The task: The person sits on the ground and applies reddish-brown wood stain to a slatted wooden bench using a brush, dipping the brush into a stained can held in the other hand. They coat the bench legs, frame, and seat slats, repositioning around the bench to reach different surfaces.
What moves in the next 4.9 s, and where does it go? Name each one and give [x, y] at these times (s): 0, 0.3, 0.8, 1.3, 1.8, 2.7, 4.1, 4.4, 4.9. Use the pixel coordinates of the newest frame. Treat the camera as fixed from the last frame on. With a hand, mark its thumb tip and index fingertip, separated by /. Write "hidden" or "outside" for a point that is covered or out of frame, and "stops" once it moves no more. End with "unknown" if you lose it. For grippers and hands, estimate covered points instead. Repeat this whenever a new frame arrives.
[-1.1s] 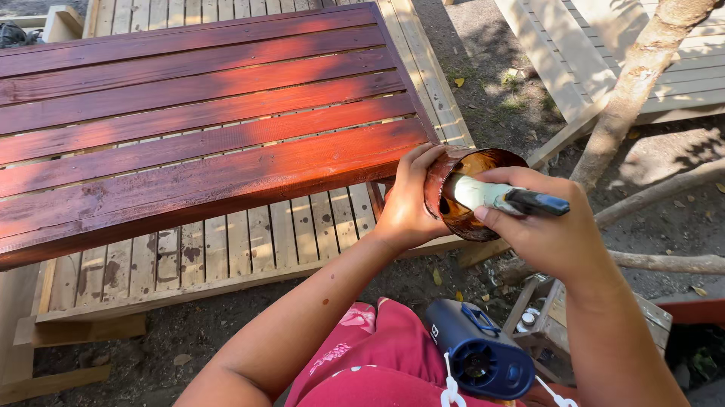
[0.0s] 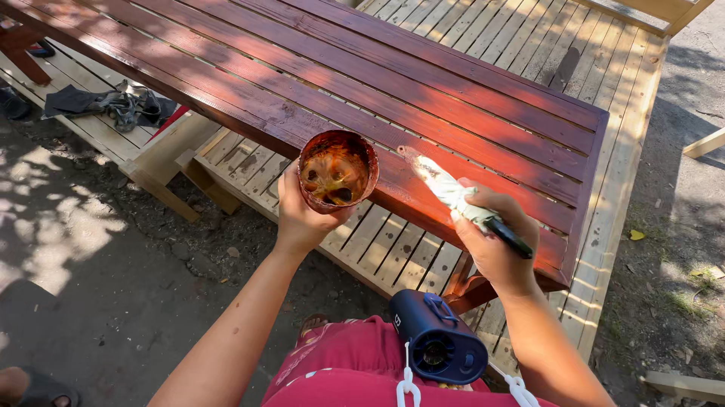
cut plastic stain container: [338, 172] [294, 156] [320, 146] [299, 142] [292, 132] [315, 137] [317, 120] [318, 123] [323, 124]
paintbrush with black handle and white wrap: [464, 203] [410, 234] [384, 225] [379, 212] [417, 177] [421, 183] [503, 259] [502, 262] [496, 257]
left hand: [355, 208]/[311, 158] [314, 195]/[279, 146] [330, 189]/[305, 135] [311, 185]/[288, 130] [307, 178]/[285, 126] [323, 180]/[301, 125] [331, 168]/[322, 122] [331, 171]/[322, 123] [334, 175]/[327, 124]
right hand: [456, 213]/[471, 198] [401, 253]/[402, 237] [377, 249]/[377, 232] [370, 229]/[377, 214] [422, 188]/[424, 174] [428, 191]/[436, 180] [495, 258]/[509, 257] [492, 261]/[507, 259] [496, 253]/[510, 256]

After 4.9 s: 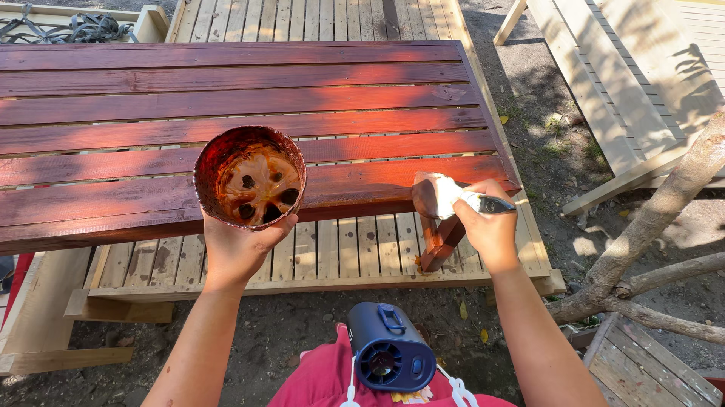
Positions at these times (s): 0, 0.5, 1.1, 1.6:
cut plastic stain container: [250, 177] [257, 177] [339, 156] [456, 170]
paintbrush with black handle and white wrap: [460, 199] [520, 192] [486, 200] [650, 162]
left hand: [295, 219]/[253, 175] [300, 218]/[258, 172] [371, 201]/[333, 146] [468, 207]/[428, 149]
right hand: [458, 197]/[469, 192] [512, 189]/[522, 184] [481, 200]/[492, 194] [658, 169]/[673, 154]

